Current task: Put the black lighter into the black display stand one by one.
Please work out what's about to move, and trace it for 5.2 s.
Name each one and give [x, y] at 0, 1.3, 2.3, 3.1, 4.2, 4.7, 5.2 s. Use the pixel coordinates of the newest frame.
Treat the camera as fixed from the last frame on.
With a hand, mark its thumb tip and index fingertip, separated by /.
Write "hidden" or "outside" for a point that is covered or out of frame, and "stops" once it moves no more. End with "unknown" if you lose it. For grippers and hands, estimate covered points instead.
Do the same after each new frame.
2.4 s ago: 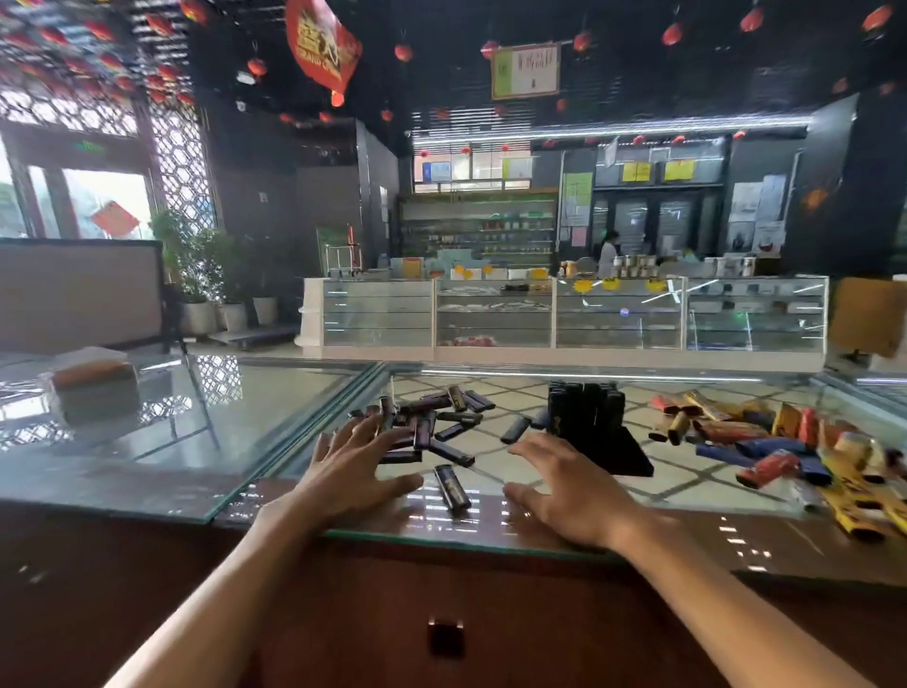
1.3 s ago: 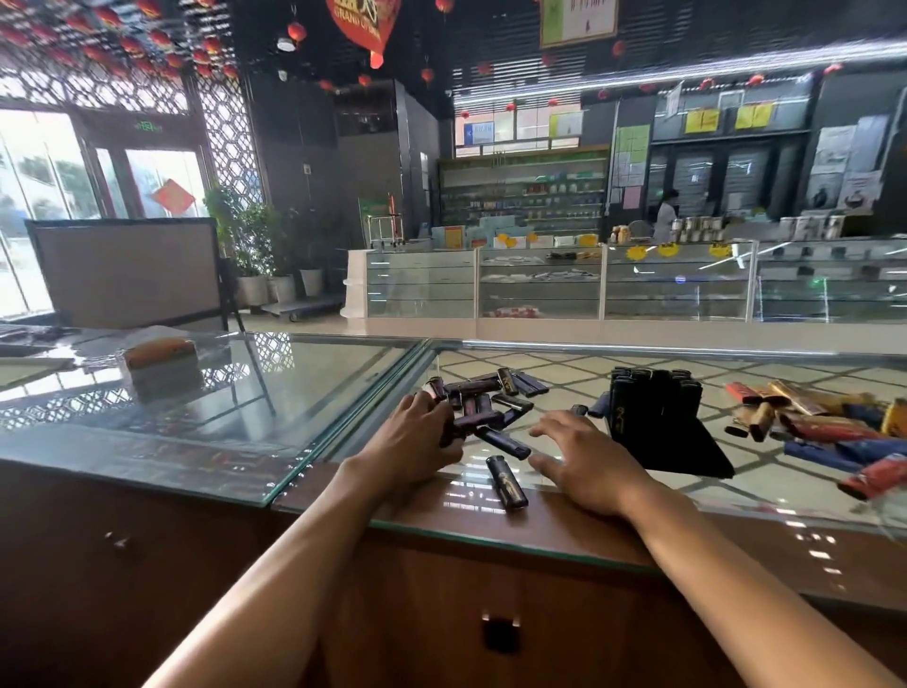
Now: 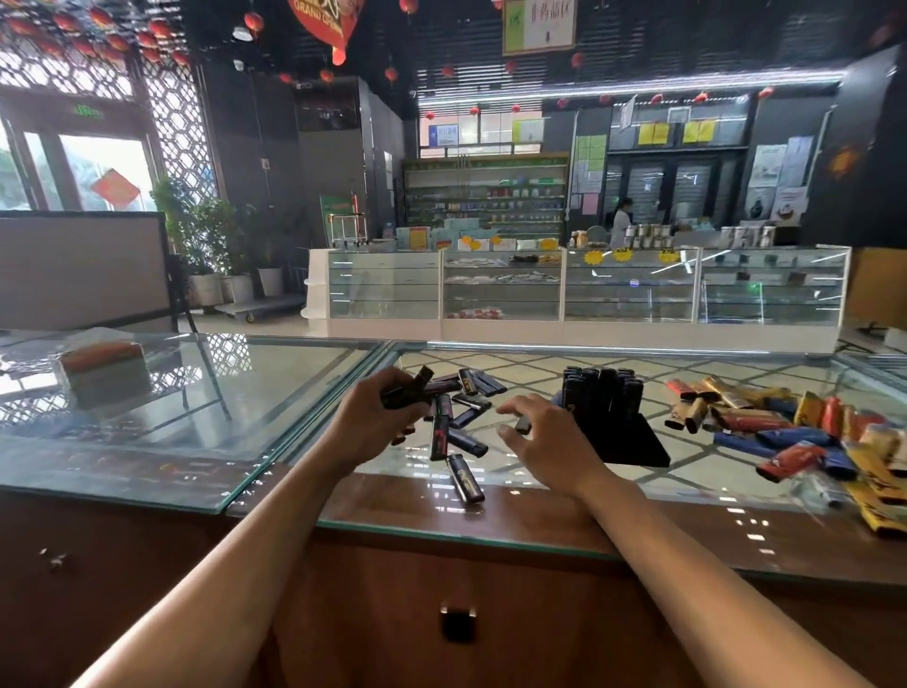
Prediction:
black lighter with red print: [408, 389] [607, 373] [597, 396] hidden hidden hidden hidden
black lighter: hidden [524, 388] [530, 382] [620, 367] [616, 362] [601, 388] [605, 398]
left hand: [424, 412]/[417, 394] [535, 402]/[539, 382] [548, 392]/[547, 375] [526, 389]/[542, 377] [528, 380]/[541, 374] [534, 379]/[538, 386] [529, 383]/[542, 386]
right hand: [498, 426]/[495, 411] [625, 353]/[621, 342] [594, 384]/[590, 367] [640, 353]/[633, 337] [632, 339]/[635, 334] [612, 371]/[606, 364] [617, 361]/[616, 356]

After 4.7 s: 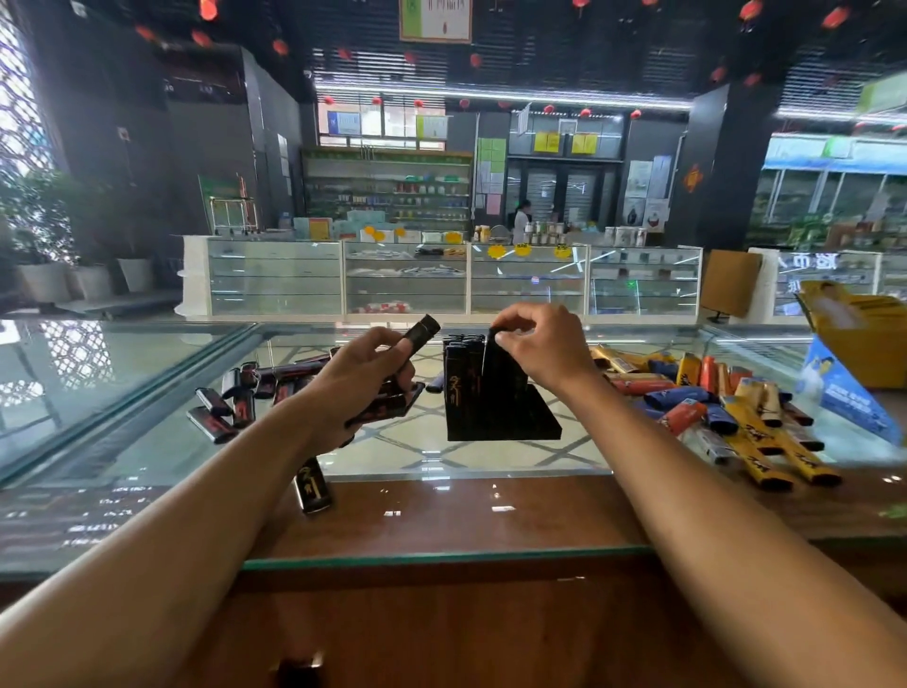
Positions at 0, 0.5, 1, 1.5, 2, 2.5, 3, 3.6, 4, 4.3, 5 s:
black lighter: [415, 338] [418, 335] [435, 340] [524, 325] [520, 365] [520, 366] [521, 366] [521, 369] [518, 369] [519, 373] hidden
black lighter with red print: [383, 407] [394, 391] [402, 400] [406, 397] [392, 372] [424, 354] [429, 341] [428, 339] [430, 342] [449, 349] [483, 348]
left hand: [408, 344]/[414, 353] [403, 350]/[419, 353] [412, 357]/[419, 359] [391, 402]/[428, 372] [395, 399]/[424, 353] [427, 375]/[432, 349] [423, 352]/[431, 354] [416, 360]/[423, 357] [416, 365]/[425, 361] [428, 372]/[432, 369] [481, 385]/[454, 322]
right hand: [500, 335]/[494, 327] [505, 322]/[504, 318] [458, 331]/[453, 307] [549, 306]/[544, 289] [523, 352]/[518, 338] [522, 354]/[517, 338] [525, 352]/[520, 338] [525, 353]/[519, 338] [521, 357]/[515, 345] [513, 336]/[508, 323] [488, 331]/[484, 322]

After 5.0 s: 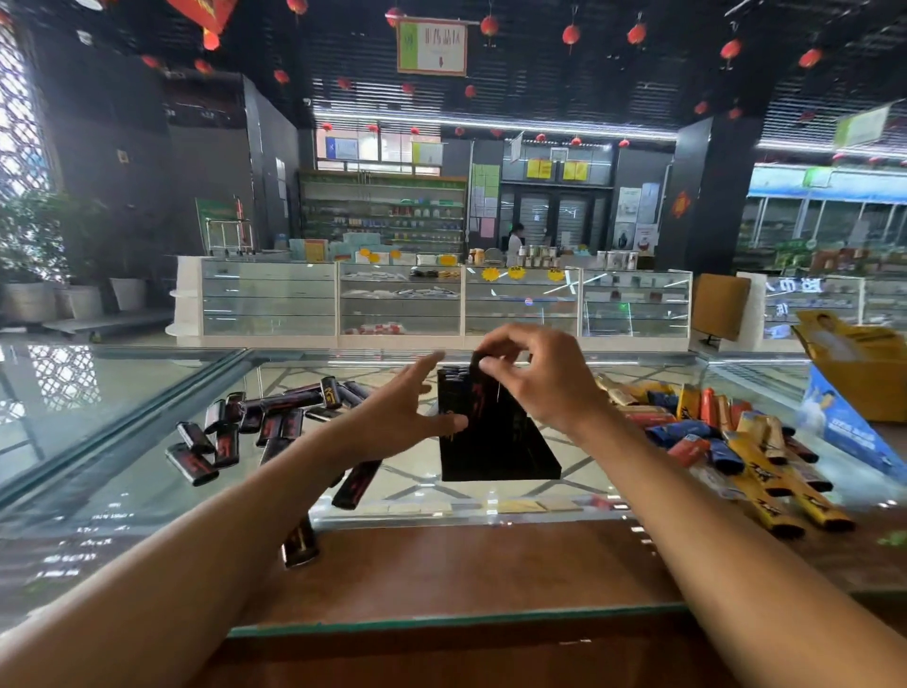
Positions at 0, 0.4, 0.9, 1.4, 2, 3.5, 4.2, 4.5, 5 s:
black lighter with red print: [479, 383] [469, 407] [467, 413] [469, 413] hidden hidden hidden hidden hidden
black lighter with gold print: [299, 542] [299, 542] [299, 542] [299, 542] hidden [298, 459] [302, 447] [307, 448] [350, 395]
black lighter with red print: hidden hidden hidden hidden hidden hidden [322, 439] [328, 435] [361, 382]
left hand: [477, 421]/[448, 353] [447, 431]/[454, 363] [471, 476]/[456, 359] [434, 435]/[420, 356] [311, 505]/[299, 432] [332, 465]/[331, 422] [318, 460]/[307, 440] [314, 463]/[305, 442] [351, 416]/[348, 404]
right hand: [484, 364]/[480, 355] [477, 379]/[473, 361] [475, 393]/[471, 369] [490, 382]/[499, 346] [440, 485]/[449, 441] [434, 464]/[440, 431] [438, 466]/[440, 436] [438, 466]/[440, 436] [436, 405]/[431, 395]

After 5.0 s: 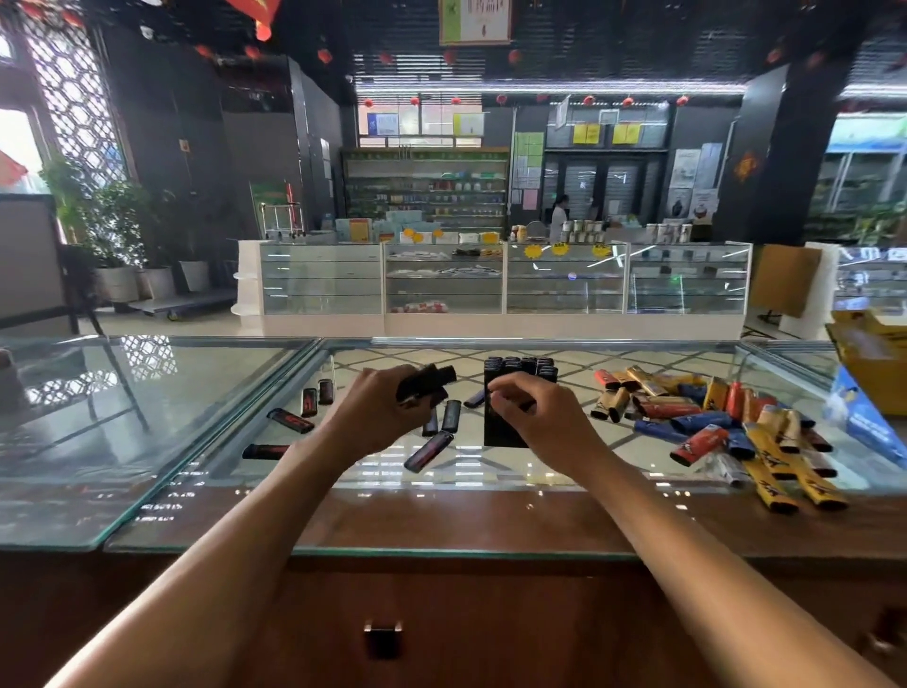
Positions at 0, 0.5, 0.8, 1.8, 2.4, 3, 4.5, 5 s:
black lighter with red print: [432, 379] [487, 373] [529, 357] [522, 382] [520, 394] hidden hidden hidden
black lighter with red print: hidden hidden [469, 388] [463, 394] [467, 382] [486, 388] [510, 396] [510, 396]
black lighter: hidden hidden [461, 383] [462, 385] [453, 376] [459, 374] [473, 369] [471, 368]
left hand: [425, 405]/[423, 396] [487, 394]/[476, 386] [475, 395]/[460, 399] [464, 412]/[458, 392] [469, 388]/[453, 391] [475, 380]/[464, 395] [468, 378]/[466, 377] [470, 377]/[462, 385]
right hand: [493, 399]/[488, 390] [516, 362]/[507, 356] [556, 342]/[550, 334] [519, 362]/[516, 346] [510, 380]/[510, 359] [508, 373]/[500, 356] [510, 375]/[512, 362] [512, 376]/[513, 364]

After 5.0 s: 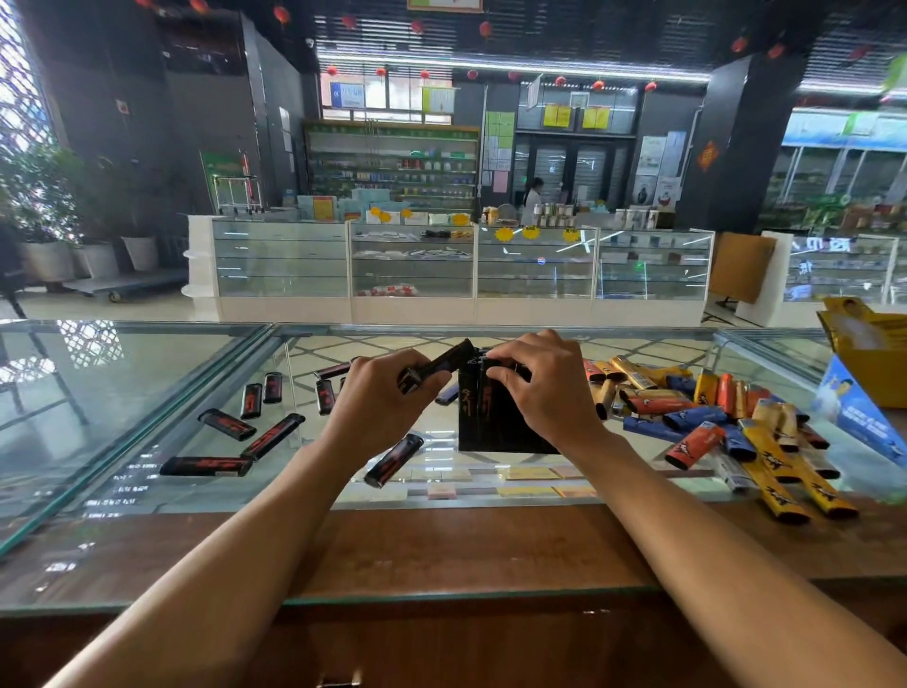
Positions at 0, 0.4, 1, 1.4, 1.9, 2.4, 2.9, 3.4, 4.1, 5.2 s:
black lighter: [444, 362] [442, 358] [463, 360] [522, 339] [522, 352] [512, 382] [512, 384] [512, 384] [508, 386] hidden
black lighter with red print: hidden hidden [410, 378] [425, 399] [420, 405] [431, 407] [429, 375] [435, 364] [438, 365] [452, 379]
left hand: [443, 372]/[434, 382] [424, 374]/[430, 374] [437, 381]/[442, 376] [408, 389]/[429, 378] [409, 397]/[419, 372] [409, 402]/[410, 408] [408, 380]/[419, 374] [420, 374]/[427, 364] [424, 375]/[430, 366] [443, 381]/[452, 381]
right hand: [490, 369]/[492, 355] [491, 376]/[493, 360] [484, 351]/[481, 330] [547, 324]/[545, 304] [528, 339]/[527, 320] [504, 362]/[502, 352] [510, 366]/[514, 356] [514, 367]/[507, 353] [514, 348]/[509, 342] [479, 363]/[470, 342]

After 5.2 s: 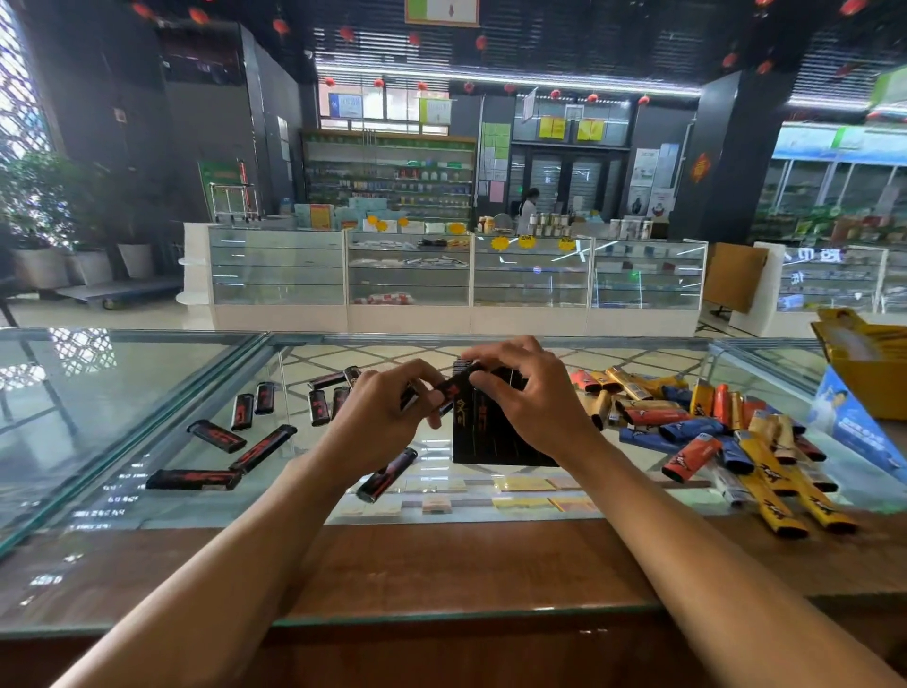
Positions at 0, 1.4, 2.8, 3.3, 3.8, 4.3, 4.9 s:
black lighter with gold print: hidden [419, 391] [454, 373] [472, 365] [493, 353] [484, 350] [476, 355]
black lighter with red print: [446, 390] [478, 403] [480, 416] [480, 416] [480, 416] hidden hidden
left hand: [438, 392]/[446, 392] [432, 388]/[432, 390] [425, 376]/[430, 398] [409, 411]/[411, 440] [368, 466]/[401, 454] [413, 473]/[419, 422] [478, 452]/[467, 366]
right hand: [473, 374]/[465, 353] [477, 374]/[506, 372] [489, 369]/[487, 361] [489, 385]/[502, 374] [489, 381]/[515, 378] [475, 362]/[478, 341] [470, 364]/[468, 319]

